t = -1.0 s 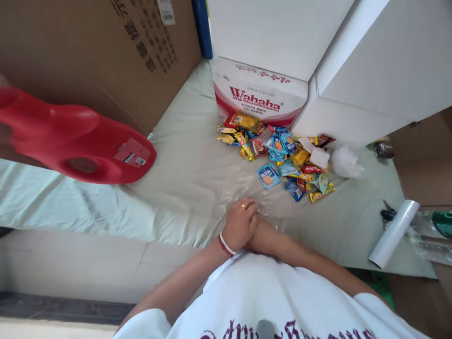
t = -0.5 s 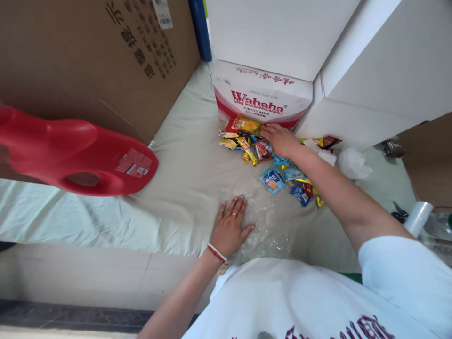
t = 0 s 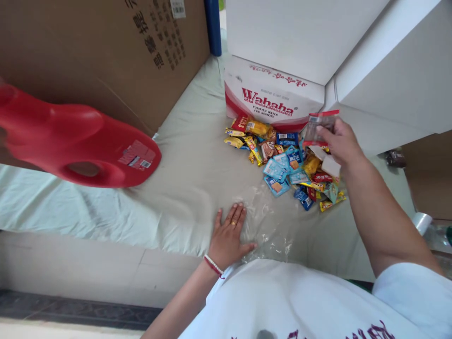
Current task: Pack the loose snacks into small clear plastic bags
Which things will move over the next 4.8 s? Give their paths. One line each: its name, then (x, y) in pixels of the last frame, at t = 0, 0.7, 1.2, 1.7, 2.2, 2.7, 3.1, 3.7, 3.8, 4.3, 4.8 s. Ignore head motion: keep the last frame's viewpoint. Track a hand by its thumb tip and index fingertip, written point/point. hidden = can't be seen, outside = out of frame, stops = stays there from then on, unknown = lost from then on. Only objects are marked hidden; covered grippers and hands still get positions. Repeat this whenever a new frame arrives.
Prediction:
clear plastic bag: (267, 229) (256, 225) (256, 225) (256, 232) (256, 217) (252, 216) (269, 223) (276, 222) (265, 216) (250, 228) (271, 232)
red-edged snack packet: (268, 175) (260, 228) (260, 228) (260, 228) (260, 228) (260, 228) (259, 226) (271, 225) (265, 222) (251, 227) (271, 237)
light blue snack packet: (277, 169) (272, 170) (273, 210) (267, 217) (267, 217) (267, 217) (270, 217) (273, 216) (262, 211) (250, 214) (264, 217)
left hand: (255, 242)/(247, 210) (229, 243)/(227, 213) (231, 260)/(243, 244) (228, 246)/(233, 244) (225, 205)/(224, 204) (239, 213)/(230, 210) (248, 222)/(247, 222) (268, 221)/(264, 210) (263, 219)/(252, 204) (251, 218)/(247, 217) (263, 227)/(263, 219)

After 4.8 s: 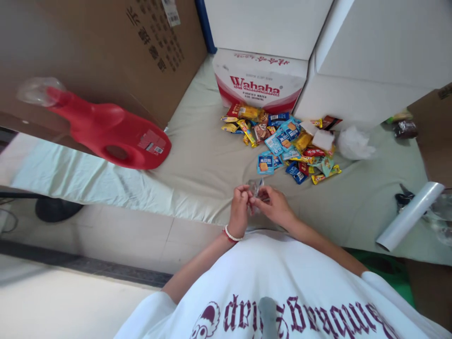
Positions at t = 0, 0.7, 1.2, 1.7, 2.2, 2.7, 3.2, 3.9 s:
clear plastic bag: (254, 195) (398, 170) (396, 157) (394, 142) (392, 127) stops
red-edged snack packet: (254, 198) (395, 173) (394, 159) (392, 143) (390, 127) stops
light blue snack packet: (255, 188) (401, 165) hidden hidden hidden hidden hidden hidden
clear plastic bag: (323, 140) (323, 140) (323, 140) (323, 140) (323, 144) (280, 188) (267, 184) (288, 178)
left hand: (248, 192)/(253, 189) (231, 195)/(224, 192) (231, 206)/(229, 203) (232, 204)/(231, 202) (239, 200)/(239, 199) (272, 189)/(271, 191) (252, 188)/(250, 192) (252, 178)/(253, 186)
right hand: (252, 199)/(257, 196) (394, 172)/(413, 165) unknown

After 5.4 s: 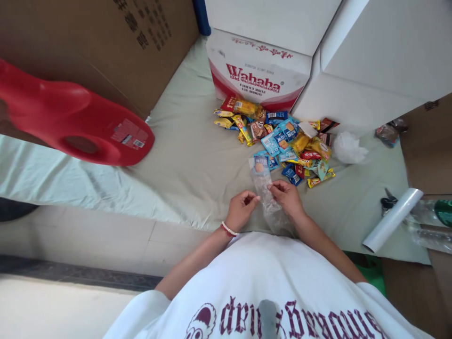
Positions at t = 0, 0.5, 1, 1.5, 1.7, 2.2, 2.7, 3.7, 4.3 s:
clear plastic bag: (266, 190) (270, 188) (272, 194) (268, 188) (265, 189) (266, 189) (265, 185) (262, 181) (257, 197)
left hand: (259, 197)/(256, 203) (265, 200)/(264, 202) (268, 205)/(261, 209) (263, 197)/(255, 204) (250, 196)/(247, 200) (259, 218)/(261, 222) (259, 219)/(262, 222) (241, 206)/(239, 208) (232, 206)/(228, 209)
right hand: (267, 185)/(269, 188) (274, 183)/(275, 185) (281, 178)/(284, 182) (271, 220)/(264, 218) (269, 213)/(265, 214) (282, 213)/(281, 214) (277, 220)/(277, 221) (263, 208)/(266, 214) (275, 211)/(275, 216)

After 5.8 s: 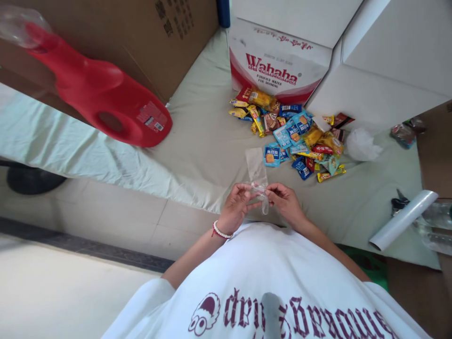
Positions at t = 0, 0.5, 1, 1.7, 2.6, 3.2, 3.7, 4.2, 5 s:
clear plastic bag: (257, 178) (255, 176) (257, 174) (269, 192) (266, 196) (261, 185) (267, 188) (269, 187) (249, 188)
left hand: (251, 194)/(249, 192) (261, 197)/(259, 198) (259, 201)/(253, 193) (259, 190)/(254, 194) (250, 177)/(250, 179) (239, 166)/(237, 175) (241, 157)/(245, 168) (261, 177)/(261, 180) (236, 207)/(237, 186)
right hand: (265, 191)/(265, 193) (269, 193)/(269, 195) (270, 193)/(271, 192) (265, 192)/(267, 192) (296, 194)/(296, 197) (291, 178)/(292, 172) (256, 206)/(248, 197) (250, 197)/(241, 183) (264, 115)/(266, 109)

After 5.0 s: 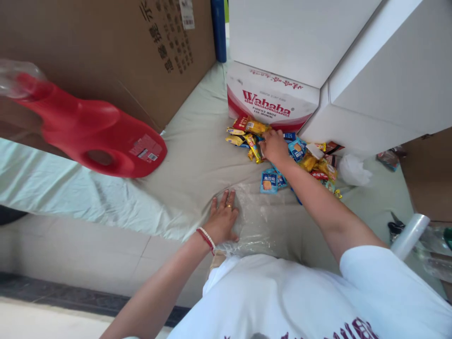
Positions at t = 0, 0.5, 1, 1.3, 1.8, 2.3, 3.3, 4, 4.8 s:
clear plastic bag: (249, 218) (249, 216) (253, 222) (253, 227) (247, 208) (234, 214) (261, 211) (271, 218) (383, 158)
yellow cake packet: (257, 128) (257, 158) (252, 212) (250, 214) (250, 214) (240, 214) (259, 210) (271, 219) (379, 160)
left hand: (234, 240)/(235, 216) (235, 238)/(238, 213) (222, 233)/(238, 223) (226, 254)/(231, 249) (218, 209)/(209, 197) (221, 208)/(218, 207) (250, 213)/(252, 212) (273, 231)/(272, 209) (231, 229)/(230, 223)
right hand: (262, 144)/(263, 138) (258, 167)/(256, 154) (266, 238)/(259, 217) (285, 253)/(280, 251) (268, 193)/(266, 187) (250, 208)/(244, 207) (271, 204)/(269, 202) (270, 219)/(269, 217) (378, 145)/(373, 146)

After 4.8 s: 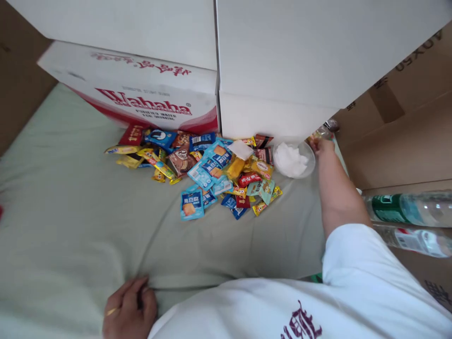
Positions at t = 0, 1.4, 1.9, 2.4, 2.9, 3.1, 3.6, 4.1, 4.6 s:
clear plastic bag: (318, 138) hidden (306, 161) stops
yellow cake packet: (315, 141) hidden (303, 163) stops
crumpled clear plastic bag: hidden hidden (215, 268) (185, 260) (165, 274) (168, 286) (190, 308) (190, 267) (192, 282)
left hand: (145, 290)/(145, 280) (126, 319)/(138, 309) (195, 287)/(196, 265) (167, 294)/(170, 287) (154, 291)/(153, 287) (154, 286)/(151, 283) (182, 309)/(167, 279) (176, 276)/(177, 278) (147, 267)/(167, 266)

